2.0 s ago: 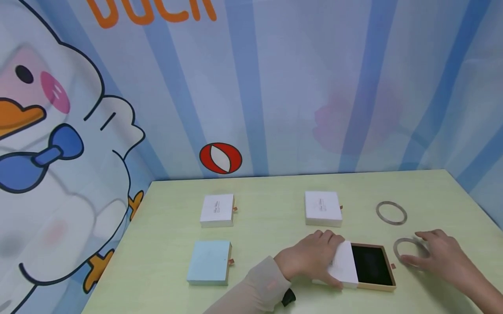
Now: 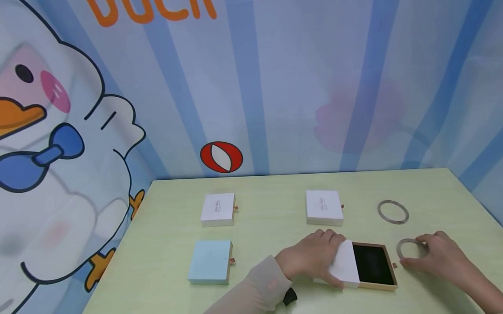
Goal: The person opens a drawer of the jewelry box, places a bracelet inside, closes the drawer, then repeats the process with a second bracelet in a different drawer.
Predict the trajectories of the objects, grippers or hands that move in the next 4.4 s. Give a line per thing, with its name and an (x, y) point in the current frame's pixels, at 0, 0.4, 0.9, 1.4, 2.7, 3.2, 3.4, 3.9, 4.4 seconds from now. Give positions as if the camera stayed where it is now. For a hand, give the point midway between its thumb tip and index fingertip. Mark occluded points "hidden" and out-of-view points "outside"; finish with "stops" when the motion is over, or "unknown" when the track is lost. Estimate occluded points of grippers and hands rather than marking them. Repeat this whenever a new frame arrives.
silver bangle bracelet: (412, 252) (415, 252) (415, 250) (415, 249) (401, 251) (391, 254) (388, 255) (383, 258) (378, 260)
right hand: (397, 244) (399, 243) (401, 241) (399, 240) (384, 243) (375, 245) (371, 247) (366, 250) (362, 252)

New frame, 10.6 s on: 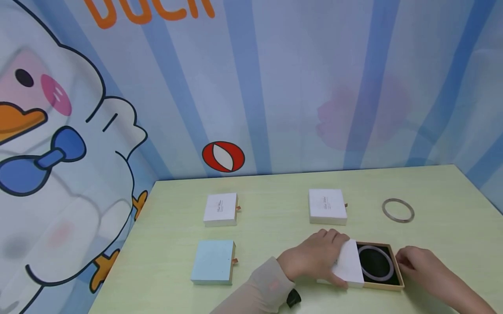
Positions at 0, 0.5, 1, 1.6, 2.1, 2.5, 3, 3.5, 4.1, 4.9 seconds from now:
black-lined drawer of white jewelry box: (380, 265) (380, 265) (378, 265) (376, 265) (374, 265) (374, 265) (372, 265) (369, 264) (366, 264) (363, 264)

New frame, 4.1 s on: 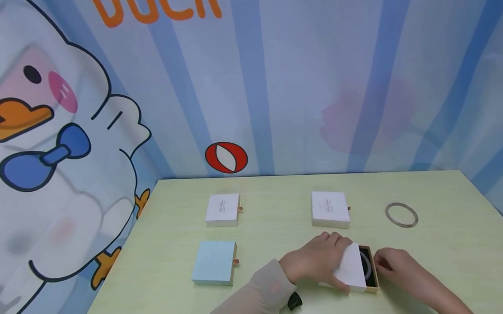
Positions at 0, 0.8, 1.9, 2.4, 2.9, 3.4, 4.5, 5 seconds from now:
right hand: (364, 257) (360, 258) (354, 258) (354, 259) (354, 259) (353, 259) (360, 249) (362, 243)

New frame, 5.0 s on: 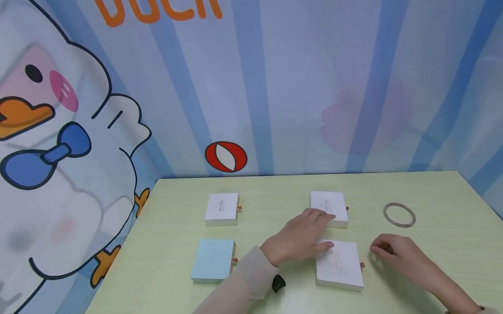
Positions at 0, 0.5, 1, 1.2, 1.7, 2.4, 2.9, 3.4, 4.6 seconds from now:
left hand: (327, 223) (321, 212) (320, 206) (321, 206) (323, 204) (326, 201) stops
right hand: (360, 242) (360, 232) (356, 220) (354, 216) (347, 209) (341, 204) stops

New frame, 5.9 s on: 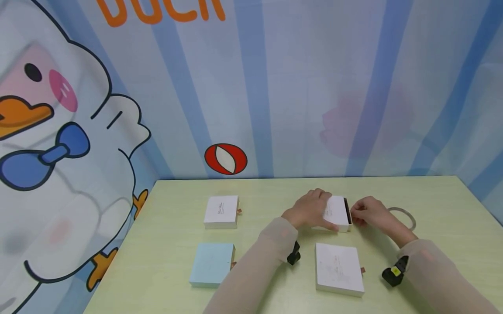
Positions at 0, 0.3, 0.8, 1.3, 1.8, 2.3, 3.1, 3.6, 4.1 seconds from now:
black-lined drawer of small white jewelry box: (347, 214) (348, 214) (349, 214) (351, 214) (353, 214) (353, 214) (357, 214) stops
right hand: (343, 210) (343, 210) (345, 211) (349, 211) (351, 211) (354, 211) (360, 212) (364, 212) (366, 211)

